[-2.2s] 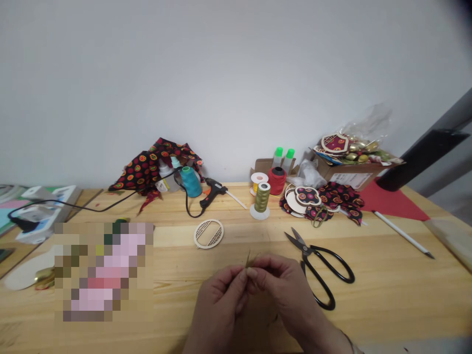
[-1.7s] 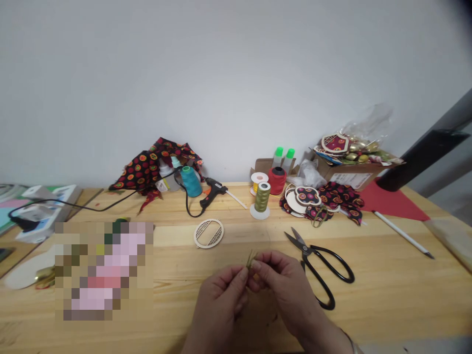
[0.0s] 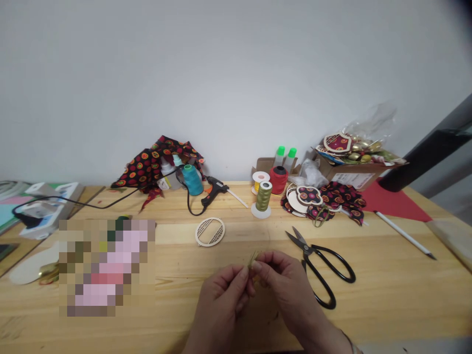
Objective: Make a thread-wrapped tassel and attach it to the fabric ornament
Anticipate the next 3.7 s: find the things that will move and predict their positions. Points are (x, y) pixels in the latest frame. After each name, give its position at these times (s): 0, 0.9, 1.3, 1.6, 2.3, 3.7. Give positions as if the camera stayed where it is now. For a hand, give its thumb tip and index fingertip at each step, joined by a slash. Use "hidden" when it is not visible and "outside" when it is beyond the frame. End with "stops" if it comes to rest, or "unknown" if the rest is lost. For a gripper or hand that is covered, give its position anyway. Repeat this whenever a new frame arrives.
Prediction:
olive green thread bundle: (251, 264) (251, 269) (253, 270) (254, 270) (244, 260) (228, 248)
left hand: (249, 267)/(253, 290) (251, 269)/(249, 293) (253, 269)/(250, 296) (255, 268)/(253, 291) (247, 265)/(252, 276) (232, 248)/(238, 248)
right hand: (252, 263)/(254, 270) (250, 268)/(248, 261) (253, 269)/(256, 281) (255, 265)/(260, 279) (260, 251)/(248, 248) (234, 256)/(224, 275)

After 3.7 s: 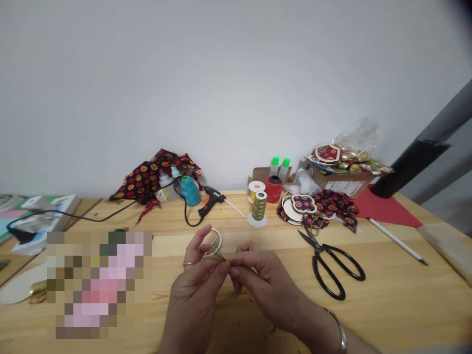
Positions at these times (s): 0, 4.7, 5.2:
olive green thread bundle: (223, 260) (212, 278) (213, 278)
left hand: (227, 260)/(233, 259) (221, 277)/(222, 283) (221, 275)/(223, 286)

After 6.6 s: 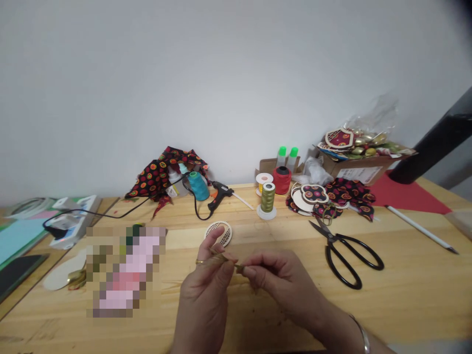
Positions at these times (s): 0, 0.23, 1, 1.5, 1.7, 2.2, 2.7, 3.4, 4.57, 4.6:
olive green thread bundle: (236, 265) (239, 261) (247, 250) (262, 268) (265, 270) (268, 272) (266, 274) (262, 278) (249, 278) (250, 278)
left hand: (231, 257)/(233, 247) (223, 251)/(223, 235) (212, 241)/(214, 232) (259, 264)/(270, 251) (269, 270)/(283, 269) (271, 273)/(278, 266) (269, 271)/(276, 280) (262, 265)/(268, 275) (250, 263)/(256, 269) (249, 263)/(255, 268)
right hand: (242, 269)/(236, 278) (259, 263)/(258, 273) (281, 250)/(283, 263) (270, 267)/(273, 286) (271, 272)/(270, 294) (273, 267)/(269, 276) (277, 258)/(275, 266) (278, 283)/(271, 287) (338, 251)/(338, 248) (341, 253)/(341, 248)

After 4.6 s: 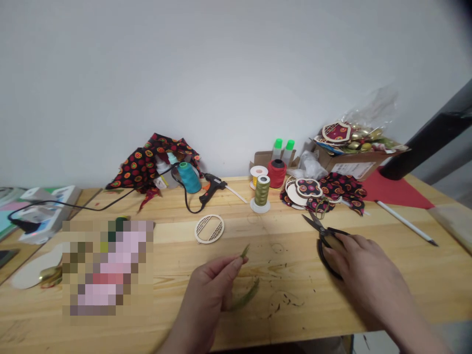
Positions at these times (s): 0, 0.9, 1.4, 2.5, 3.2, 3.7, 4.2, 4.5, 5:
olive green thread bundle: (240, 273) (235, 269) (236, 265) (248, 271) (248, 271) (224, 265) (219, 267) (219, 265) (230, 262)
black scissors: (330, 239) (338, 247) (293, 298) (286, 287) (286, 288) (287, 301) (297, 305) (337, 250) (337, 248)
left hand: (240, 258)/(246, 263) (235, 251)/(241, 253) (236, 249)/(242, 252) (247, 262)/(253, 269) (247, 263)/(252, 268) (224, 248)/(229, 247) (219, 247)/(224, 245) (219, 247)/(225, 245) (232, 247)/(237, 246)
right hand: (331, 247)/(331, 241) (339, 263)/(337, 248) (307, 296)/(283, 325) (290, 284)/(276, 309) (291, 285)/(279, 306) (287, 301)/(285, 335) (308, 308)/(312, 313) (337, 256)/(339, 257) (284, 254)/(270, 253)

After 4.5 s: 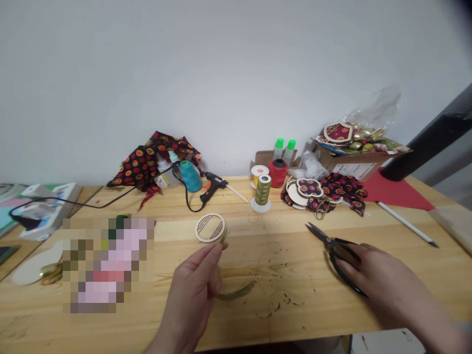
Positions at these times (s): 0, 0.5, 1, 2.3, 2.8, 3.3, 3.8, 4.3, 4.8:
olive green thread bundle: (220, 264) (231, 261) (237, 257) (243, 253) (246, 257) (248, 259) (247, 259) (244, 262) (252, 262)
left hand: (220, 246)/(225, 244) (233, 246)/(237, 245) (236, 242)/(241, 244) (246, 249)/(247, 253) (247, 253)/(248, 268) (251, 256)/(251, 269) (249, 255)/(251, 262) (247, 253)/(252, 257) (254, 260)/(261, 279)
right hand: (338, 256)/(339, 257) (284, 254)/(271, 252) (263, 250)/(259, 258) (258, 277)/(247, 280) (254, 255)/(247, 263) (258, 253)/(260, 265) (258, 263)/(251, 267) (264, 269)/(263, 281) (264, 259)/(264, 271)

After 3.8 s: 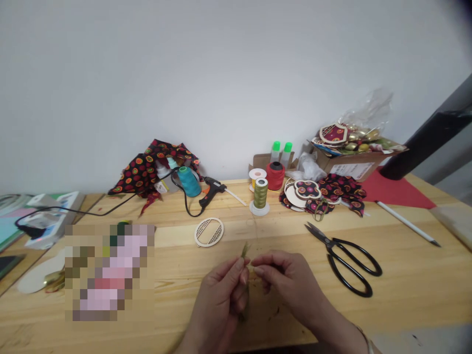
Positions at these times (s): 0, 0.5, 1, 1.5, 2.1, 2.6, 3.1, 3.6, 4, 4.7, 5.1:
olive green thread bundle: (244, 264) (242, 266) (250, 266) (252, 264) (254, 265) (255, 266) (251, 263) (255, 276) (254, 276) (257, 270) (257, 265)
left hand: (246, 259)/(249, 266) (244, 258)/(249, 261) (251, 264)/(258, 283) (252, 265)/(254, 283) (254, 267)/(252, 292) (256, 266)/(253, 290) (252, 264)/(253, 283) (258, 273)/(256, 301) (255, 273)/(256, 302) unknown
right hand: (256, 267)/(249, 271) (260, 273)/(260, 285) (261, 262)/(261, 275) (264, 257)/(263, 267) (264, 256)/(265, 266) (265, 254)/(265, 264) (265, 252)/(258, 257) (255, 275)/(253, 278) (257, 271)/(259, 278) (261, 267)/(258, 263) (273, 264)/(269, 270)

